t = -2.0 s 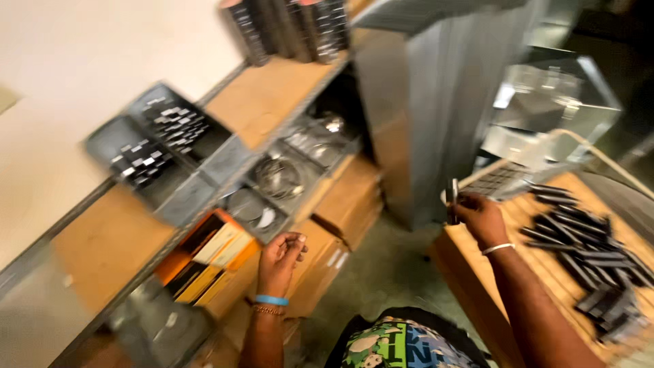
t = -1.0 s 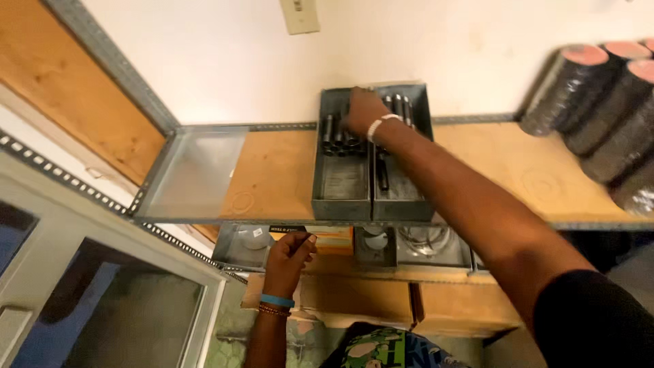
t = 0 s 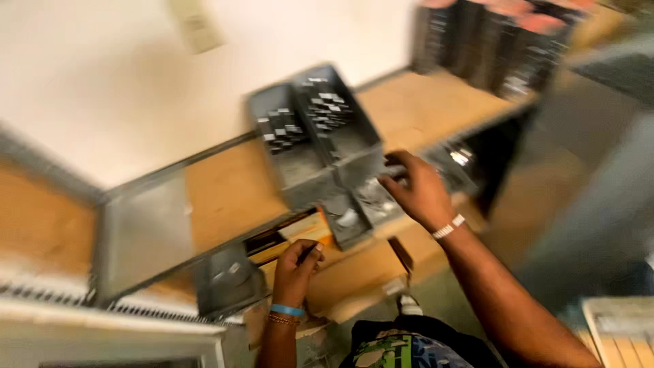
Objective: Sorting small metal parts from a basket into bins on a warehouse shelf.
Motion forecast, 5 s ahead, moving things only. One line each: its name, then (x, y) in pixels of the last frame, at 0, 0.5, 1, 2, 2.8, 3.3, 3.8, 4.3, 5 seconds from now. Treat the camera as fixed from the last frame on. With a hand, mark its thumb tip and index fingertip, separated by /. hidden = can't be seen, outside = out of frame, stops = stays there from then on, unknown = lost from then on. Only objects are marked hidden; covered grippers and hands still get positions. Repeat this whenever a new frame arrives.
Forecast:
short black threaded pipe: hidden hidden outside (636, 354) (435, 172) hidden hidden hidden hidden
left hand: (320, 246)/(323, 251) (444, 291)/(442, 291) (538, 350)/(537, 350) (451, 325)/(449, 323) (340, 258)/(342, 260) (318, 241)/(320, 242) (307, 252)/(310, 254) (362, 254)/(362, 258) (520, 308)/(516, 308)
right hand: (381, 181)/(386, 161) (601, 350)/(623, 339) outside (633, 361)/(632, 349) (434, 179)/(455, 186) (331, 145)/(339, 144) (331, 149)/(336, 150) (467, 170)/(464, 157) outside

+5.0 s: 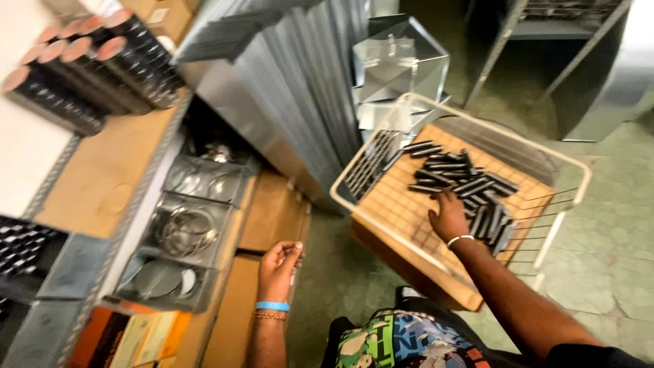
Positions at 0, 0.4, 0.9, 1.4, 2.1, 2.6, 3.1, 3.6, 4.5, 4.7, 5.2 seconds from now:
short black threaded pipe: (422, 189) (417, 188) (413, 191) (302, 197) (44, 244) (33, 255) (21, 265) hidden hidden hidden hidden
short black threaded pipe: hidden hidden hidden hidden hidden hidden hidden hidden (442, 202) (440, 204) (391, 190)
left hand: (298, 247)/(300, 247) (332, 243)/(333, 247) (291, 272)/(293, 276) (190, 327)/(195, 328) outside/(54, 367) outside (60, 365)/(77, 362) (219, 268)/(224, 266) (338, 249)/(337, 249) (319, 255)/(317, 255) (240, 287)/(241, 286)
right hand: (429, 211)/(431, 197) (428, 199)/(420, 184) (419, 197)/(422, 185) (303, 201)/(310, 204) (45, 256)/(66, 236) (72, 260)/(85, 255) (80, 216)/(55, 197) (369, 193)/(371, 176) (450, 207)/(452, 194) (450, 205)/(451, 195) (387, 190)/(391, 181)

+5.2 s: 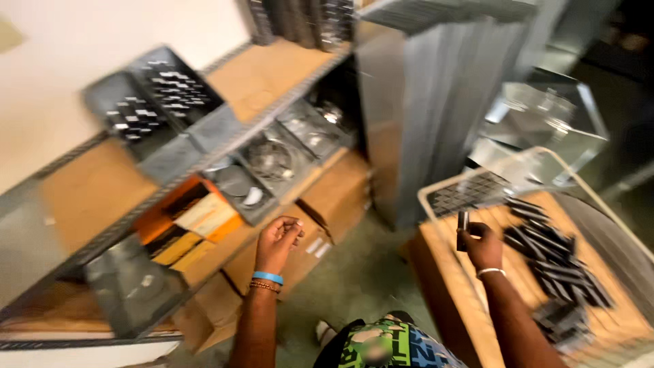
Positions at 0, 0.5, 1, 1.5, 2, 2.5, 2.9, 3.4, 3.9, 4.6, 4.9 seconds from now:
short black threaded pipe: (462, 231) (322, 155) (146, 111) hidden hidden hidden hidden hidden hidden hidden hidden
short black threaded pipe: hidden hidden hidden hidden hidden hidden hidden (505, 230) (457, 188) (272, 101) (205, 101)
left hand: (300, 224)/(300, 224) (207, 227)/(210, 228) (159, 229)/(166, 233) (130, 263)/(135, 264) (170, 236)/(175, 234) (309, 206)/(311, 206) (360, 212)/(360, 212) (338, 230)/(336, 229) (253, 216)/(253, 215) (139, 209)/(143, 209) (126, 199)/(131, 199)
right hand: (459, 229)/(467, 224) (317, 157)/(325, 147) (138, 113)/(147, 99) (122, 118)/(122, 112) (178, 89)/(177, 76) (440, 183)/(448, 174) (512, 245)/(529, 239) (518, 237)/(521, 233) (453, 193)/(462, 187) (263, 114)/(270, 101) (207, 104)/(216, 105)

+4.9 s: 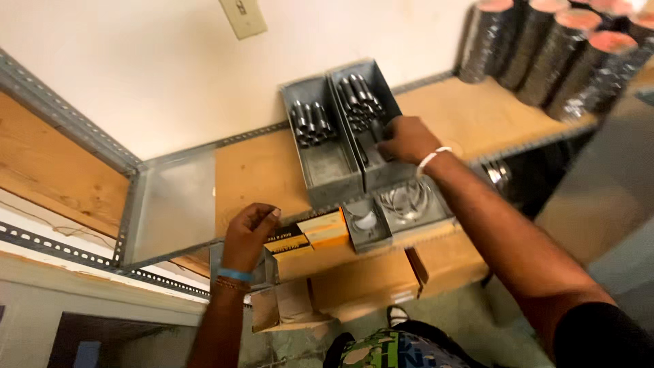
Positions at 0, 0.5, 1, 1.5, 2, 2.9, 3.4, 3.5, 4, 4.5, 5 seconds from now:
short black threaded pipe: hidden hidden hidden hidden outside outside (594, 315) (563, 285) (411, 128) hidden hidden
left hand: (276, 213)/(278, 212) (274, 221)/(276, 221) (328, 232)/(330, 237) (457, 293)/(454, 296) (571, 359)/(578, 366) (515, 346)/outside (396, 278)/(408, 296) (370, 263)/(384, 280) (314, 206)/(329, 216) (295, 196)/(310, 205) (337, 213)/(350, 226)
right hand: (379, 142)/(387, 146) (366, 149)/(367, 149) (475, 173)/(476, 155) outside outside outside (600, 323)/(596, 322) (568, 290)/(564, 290) (409, 133)/(415, 135) (368, 134)/(370, 135) (496, 147)/(500, 138)

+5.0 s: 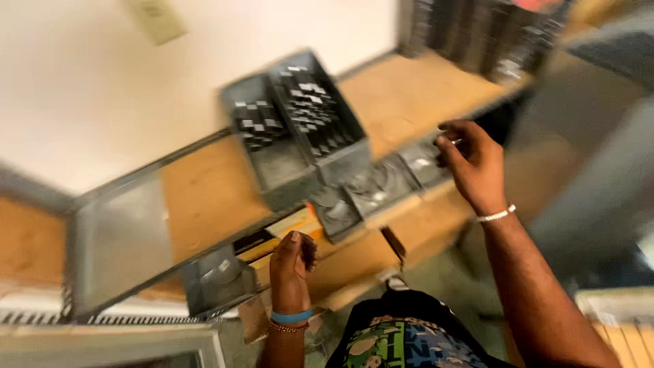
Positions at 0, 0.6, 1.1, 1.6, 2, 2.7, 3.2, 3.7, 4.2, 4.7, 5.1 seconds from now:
short black threaded pipe: hidden hidden hidden hidden (592, 321) (423, 175) (290, 113) (269, 103) (334, 134) hidden hidden
left hand: (294, 236)/(311, 246) (461, 298)/(466, 318) outside (527, 360)/outside (402, 299)/(427, 301) (258, 268)/(290, 264) (226, 241)/(253, 236) (225, 238)/(252, 234) (239, 236)/(259, 234) (245, 252)/(268, 251) (340, 253)/(357, 265)
right hand: (440, 140)/(442, 130) outside outside outside (599, 321)/(593, 308) (422, 167)/(426, 172) (279, 113)/(293, 114) (262, 102)/(280, 101) (322, 127)/(334, 125) (346, 107)/(344, 101) (548, 223)/(550, 206)

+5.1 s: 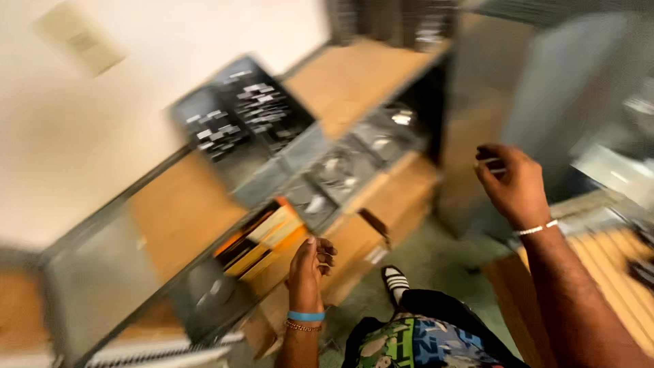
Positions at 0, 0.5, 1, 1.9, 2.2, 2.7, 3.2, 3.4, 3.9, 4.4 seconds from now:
short black threaded pipe: hidden hidden hidden (580, 251) (467, 246) (350, 199) (218, 112) hidden hidden hidden
left hand: (310, 240)/(328, 248) (452, 247)/(458, 258) (541, 281)/(545, 290) (437, 274)/(434, 279) (459, 280)/(440, 259) (363, 212)/(355, 218) (228, 114)/(219, 126) (216, 119)/(213, 124) (236, 94)/(231, 99) (392, 188)/(388, 187)
right hand: (480, 166)/(479, 151) (627, 295)/(638, 281) (619, 291)/(629, 263) (596, 242)/(590, 242) (476, 235)/(469, 233) (359, 202)/(351, 183) (337, 121)/(327, 119) (349, 113)/(339, 110) (392, 117)/(391, 109) (514, 222)/(522, 213)

